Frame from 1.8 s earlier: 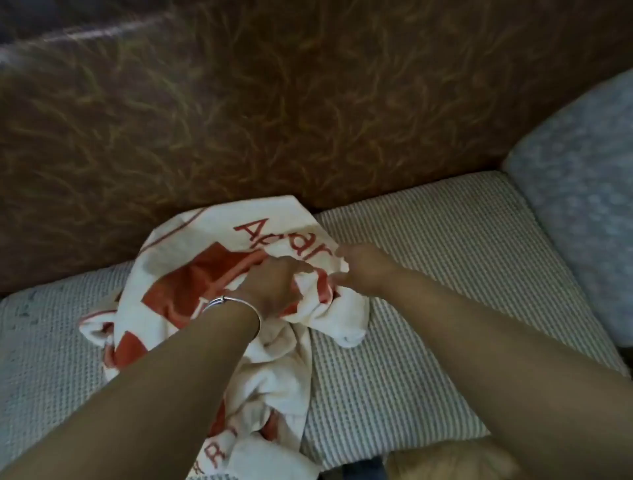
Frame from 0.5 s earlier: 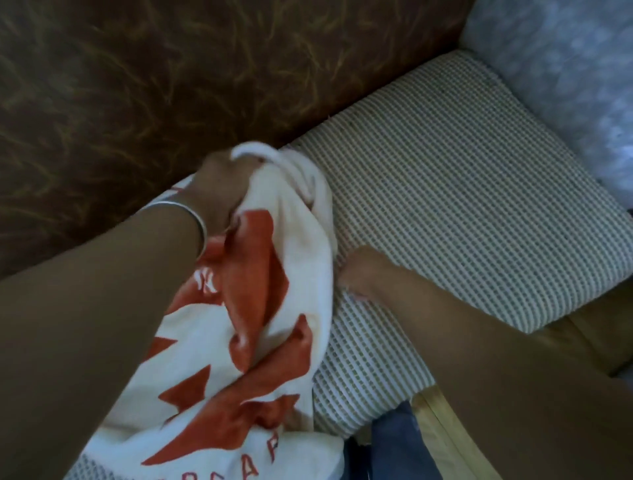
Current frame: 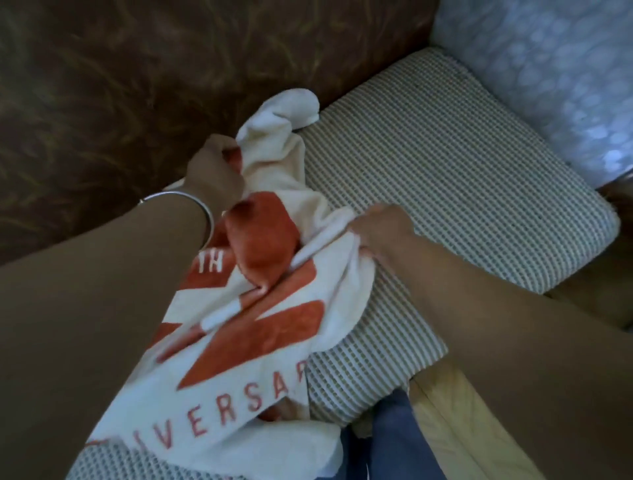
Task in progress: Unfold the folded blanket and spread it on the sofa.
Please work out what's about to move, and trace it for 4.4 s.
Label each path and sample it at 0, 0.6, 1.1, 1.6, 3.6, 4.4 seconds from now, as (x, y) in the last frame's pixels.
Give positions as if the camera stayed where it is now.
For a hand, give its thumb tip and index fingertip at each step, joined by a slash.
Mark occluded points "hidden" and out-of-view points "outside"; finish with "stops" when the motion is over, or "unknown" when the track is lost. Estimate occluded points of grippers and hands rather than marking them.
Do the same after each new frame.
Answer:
white and red printed blanket: (252, 312) (270, 308) (344, 189) (371, 170) (480, 231) (457, 216)
left hand: (237, 175)/(231, 145) (308, 240)/(312, 202) (452, 225)/(437, 213) (497, 163)/(510, 173) (543, 129)/(541, 98) (480, 104)/(482, 94)
right hand: (349, 225)/(358, 225) (331, 277)/(343, 281) (525, 164)/(549, 149) (494, 185)/(490, 197) (606, 143)/(607, 140) (557, 141)/(562, 107)

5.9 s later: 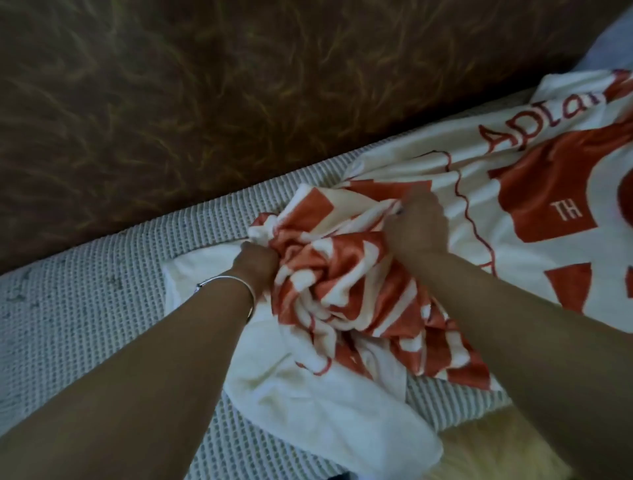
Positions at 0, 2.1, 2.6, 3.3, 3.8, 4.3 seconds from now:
white and red printed blanket: (396, 287) (201, 352) (250, 345) (229, 367) (212, 364) (204, 366)
left hand: (284, 245)/(259, 250) (6, 368)/(16, 347) (104, 439)/(132, 384) (49, 393)/(69, 375) (52, 364)/(67, 351) (70, 322)/(92, 287)
right hand: (396, 208)/(410, 193) outside (158, 419)/(175, 400) (29, 456)/(50, 434) (77, 460)/(101, 440) (104, 342)/(115, 306)

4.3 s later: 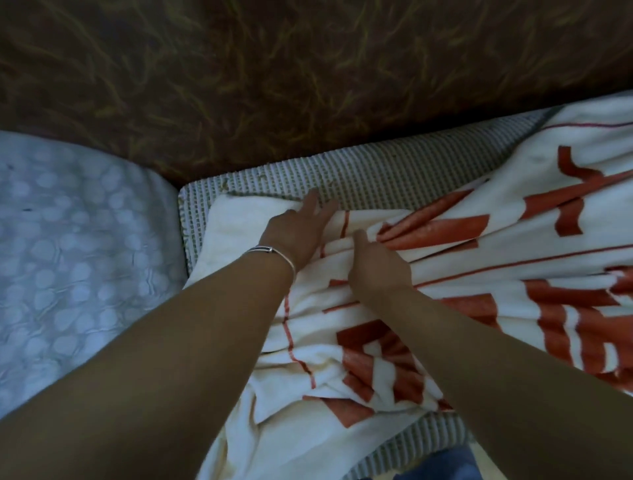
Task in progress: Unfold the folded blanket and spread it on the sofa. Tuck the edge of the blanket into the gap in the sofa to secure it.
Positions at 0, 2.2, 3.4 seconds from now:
white and red printed blanket: (514, 282) outside outside
left hand: (314, 230)/(330, 200) outside outside
right hand: (358, 255)/(356, 222) outside outside

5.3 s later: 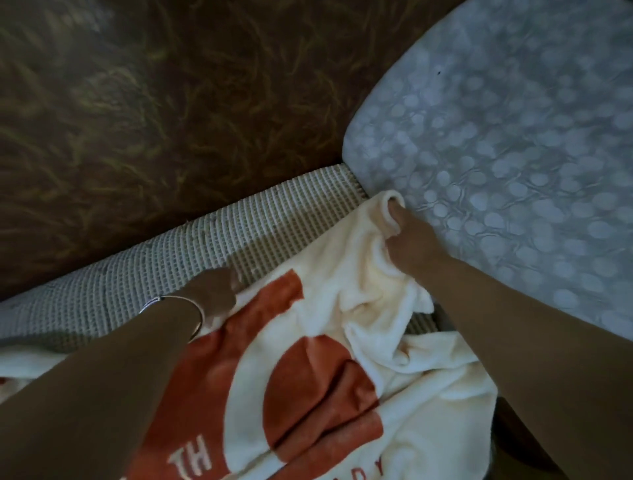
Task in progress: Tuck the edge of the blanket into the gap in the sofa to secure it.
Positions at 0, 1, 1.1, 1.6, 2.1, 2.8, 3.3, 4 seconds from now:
white and red printed blanket: (267, 386) (267, 348) (266, 338) (280, 329) (319, 325) (300, 360) (126, 429) (82, 451)
left hand: (246, 286)/(240, 285) (217, 246)/(200, 237) (215, 232)/(187, 217) (245, 203)/(243, 186) (335, 193)/(346, 160) (320, 234)/(320, 203) (98, 308)/(116, 278) outside/(5, 378)
right hand: (386, 230)/(387, 195) (376, 214)/(368, 172) (368, 203)/(360, 161) (347, 164)/(342, 147) (379, 234)/(388, 219) (384, 236)/(379, 230) (156, 305)/(168, 294) (80, 317)/(87, 300)

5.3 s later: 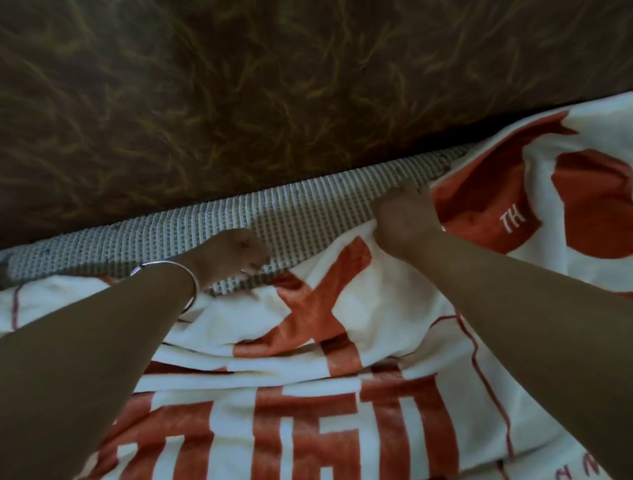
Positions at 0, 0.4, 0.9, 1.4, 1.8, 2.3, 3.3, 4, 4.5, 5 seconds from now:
white and red printed blanket: (366, 366) (370, 350) (348, 354) (350, 322) (347, 299) (347, 289) (260, 338) (207, 363) (198, 370) (101, 418)
left hand: (271, 256)/(263, 262) (271, 276)/(272, 279) (280, 290)/(286, 292) (224, 211)/(240, 215) (243, 181)/(235, 174) (223, 190)/(221, 181) (206, 229)/(226, 198) (125, 300)/(120, 287) unknown
right hand: (384, 217)/(382, 211) (374, 203)/(368, 198) (369, 215)/(364, 203) (374, 168)/(375, 172) (374, 149)/(372, 146) (403, 153)/(409, 142) (220, 215)/(231, 198) (161, 246)/(167, 202) (113, 261)/(95, 233) (65, 269)/(89, 259)

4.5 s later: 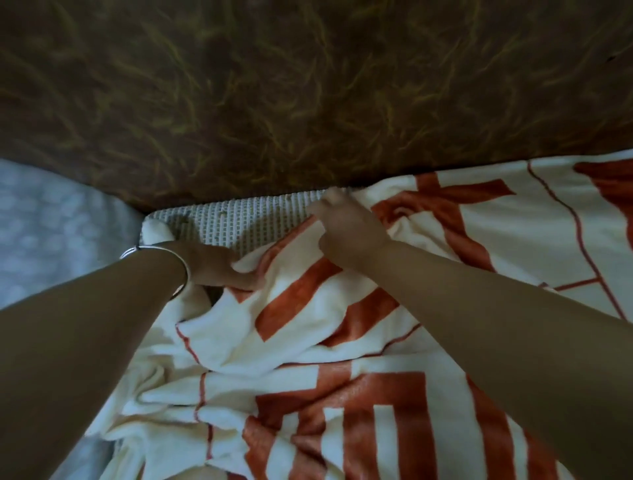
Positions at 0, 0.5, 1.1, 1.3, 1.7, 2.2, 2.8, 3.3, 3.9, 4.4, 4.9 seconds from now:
white and red printed blanket: (415, 346) (333, 378) (268, 405) (271, 409) (257, 404) (235, 402) (221, 433) (166, 417) (138, 415) (199, 357) (187, 351)
right hand: (328, 227)/(308, 198) (282, 229)/(290, 223) (129, 308)/(184, 272) (191, 290)/(186, 266) (162, 251)/(163, 248) (107, 325)/(137, 304) (113, 313)/(151, 272) (45, 204)/(64, 209) (57, 244)/(40, 253) (173, 228)/(180, 213) (176, 191)/(195, 187)

